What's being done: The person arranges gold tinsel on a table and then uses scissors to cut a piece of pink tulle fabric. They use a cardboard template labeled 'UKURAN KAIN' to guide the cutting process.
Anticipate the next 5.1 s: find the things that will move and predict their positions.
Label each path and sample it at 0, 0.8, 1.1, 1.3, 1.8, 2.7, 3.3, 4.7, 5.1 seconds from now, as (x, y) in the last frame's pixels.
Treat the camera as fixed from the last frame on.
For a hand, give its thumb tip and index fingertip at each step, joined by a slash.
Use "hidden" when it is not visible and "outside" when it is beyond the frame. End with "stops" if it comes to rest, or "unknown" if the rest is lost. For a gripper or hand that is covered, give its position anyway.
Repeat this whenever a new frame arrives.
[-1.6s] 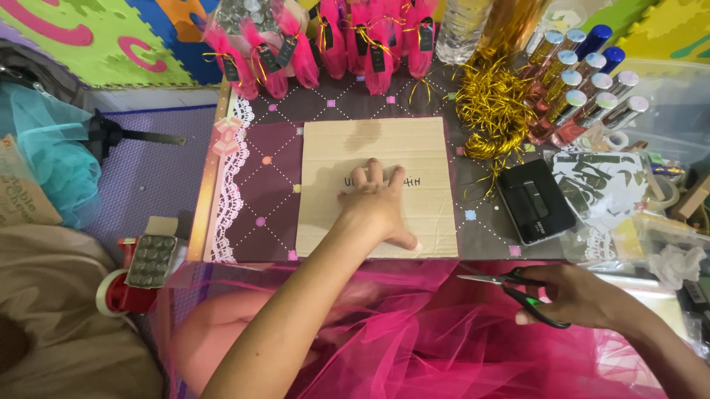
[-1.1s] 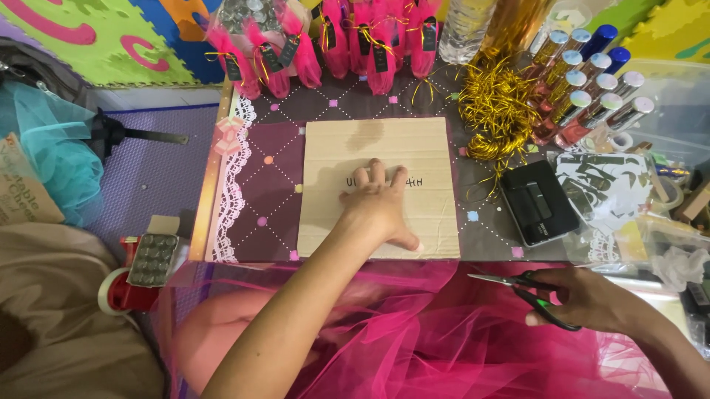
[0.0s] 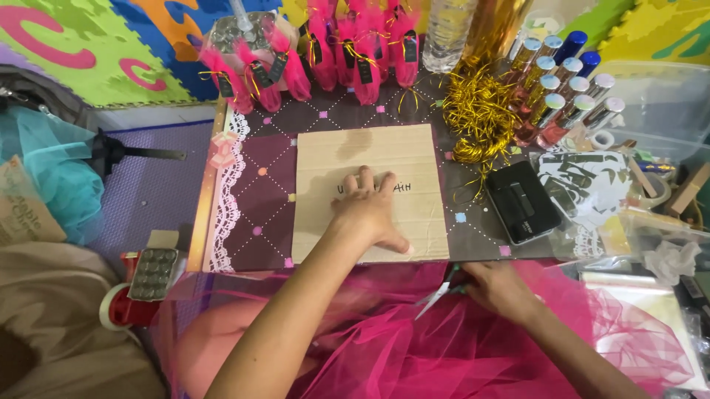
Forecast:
black-handled scissors: (446, 288) (541, 345) (536, 329) (550, 301) (529, 255) (499, 257) (495, 258) (555, 268) (526, 260)
pink tulle fabric: (455, 335) (439, 332) stops
right hand: (468, 292)/(461, 271) (530, 342)/(529, 325) (543, 343)/(534, 309) (566, 335)/(564, 292) (558, 276)/(556, 227) (520, 269)/(513, 223) (520, 267)/(510, 226) (568, 292)/(598, 300) (530, 270)/(565, 292)

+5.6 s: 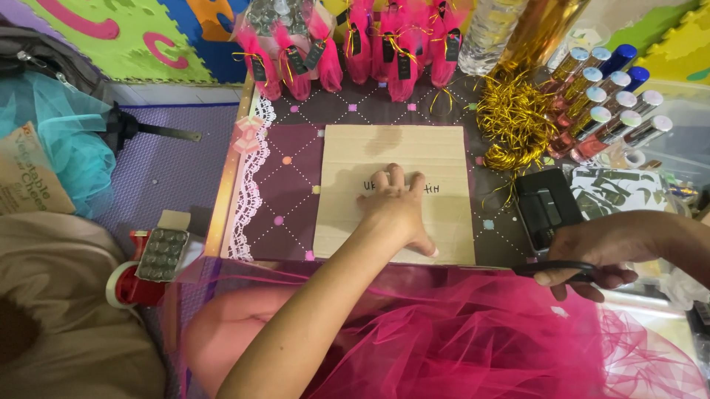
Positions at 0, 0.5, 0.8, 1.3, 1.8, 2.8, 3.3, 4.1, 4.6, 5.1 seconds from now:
black-handled scissors: (530, 268) (525, 265) (521, 264) (523, 269) (512, 271) (496, 273) (488, 272) (478, 271) (468, 272) (463, 273)
right hand: (543, 282)/(570, 306) (534, 276)/(575, 298) (533, 274)/(571, 295) (535, 284)/(568, 299) (526, 285)/(564, 295) (509, 289)/(550, 292) (498, 289)/(544, 291) (485, 290)/(528, 290) (476, 291)/(515, 293) (474, 292)/(509, 293)

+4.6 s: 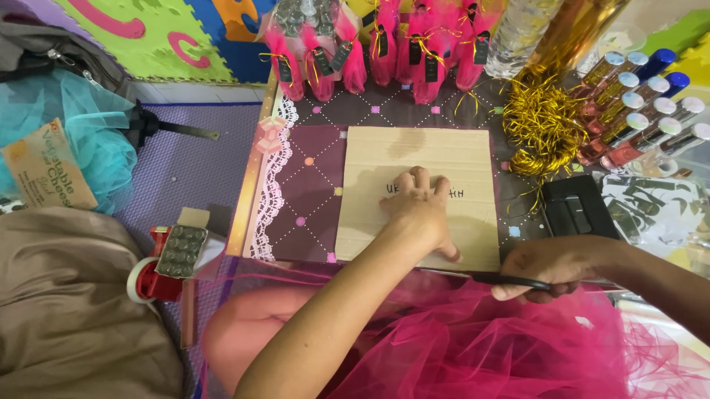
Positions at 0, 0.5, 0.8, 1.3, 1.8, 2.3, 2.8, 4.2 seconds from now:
black-handled scissors: (488, 277) (483, 278) (488, 279) (484, 277) (486, 278) (473, 276) (464, 277) (461, 278)
right hand: (497, 297)/(538, 300) (494, 298)/(531, 300) (500, 298)/(536, 300) (495, 295)/(529, 299) (496, 296)/(533, 301) (481, 297)/(512, 302) (468, 294)/(503, 306) (466, 294)/(499, 311)

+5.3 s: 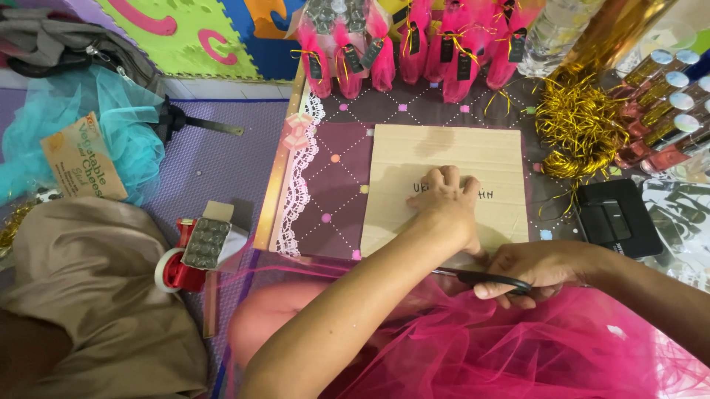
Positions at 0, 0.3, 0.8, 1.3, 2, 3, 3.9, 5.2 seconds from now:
black-handled scissors: (475, 277) (477, 277) (478, 277) (464, 276) (463, 279) (460, 278) (470, 285) (470, 283)
left hand: (475, 256)/(466, 182) (478, 259)/(465, 180) (468, 249)/(466, 180) (464, 248)/(467, 181) (474, 252)/(467, 182) (463, 241)/(468, 183) (446, 245)/(462, 188) (452, 247)/(459, 187)
right hand: (479, 293)/(509, 311) (481, 296)/(508, 310) (477, 292)/(503, 315) (468, 288)/(498, 308) (469, 296)/(500, 314) (459, 300)/(491, 310) (481, 305)/(506, 321) (471, 299)/(504, 318)

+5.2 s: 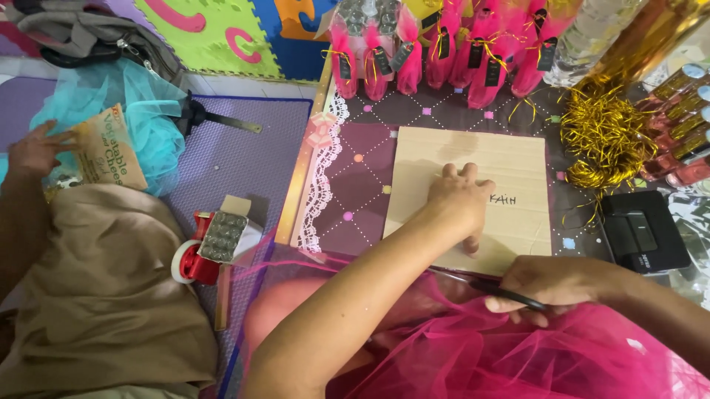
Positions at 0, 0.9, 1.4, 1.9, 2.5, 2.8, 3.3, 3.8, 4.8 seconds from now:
black-handled scissors: (488, 288) (479, 284) (494, 285) (489, 285) (470, 278) (472, 277) (472, 276) (462, 275) (460, 275)
right hand: (488, 305)/(521, 326) (481, 300)/(517, 321) (499, 301)/(532, 327) (491, 303)/(524, 324) (475, 292)/(505, 315) (478, 287)/(506, 313) (480, 291)/(507, 312) (463, 289)/(494, 308) (462, 289)/(495, 312)

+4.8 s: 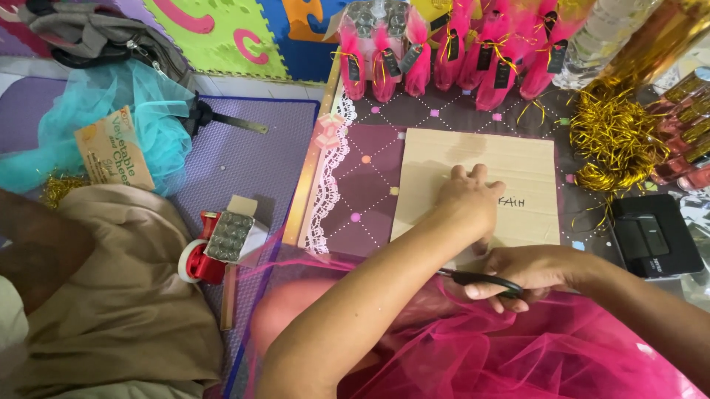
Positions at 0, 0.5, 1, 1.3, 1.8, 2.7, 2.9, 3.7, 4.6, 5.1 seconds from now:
black-handled scissors: (466, 277) (459, 276) (458, 276) (457, 276) (457, 274) (449, 275) (456, 303) (518, 336) (431, 324) (433, 323)
left hand: (475, 248)/(490, 192) (468, 236)/(494, 192) (468, 236)/(494, 191) (469, 235)/(495, 192) (472, 237)/(495, 190) (470, 239)/(496, 190) (473, 243)/(496, 190) (440, 201)/(449, 181) (413, 197)/(441, 183) (413, 196)/(441, 183)
right hand: (468, 291)/(501, 314) (456, 295)/(490, 309) (454, 294)/(488, 309) (453, 294)/(486, 307) (451, 295)/(486, 310) (439, 300)/(474, 309) (441, 333)/(480, 337) (514, 373)/(508, 370) (432, 360)/(423, 362) (438, 358)/(432, 356)

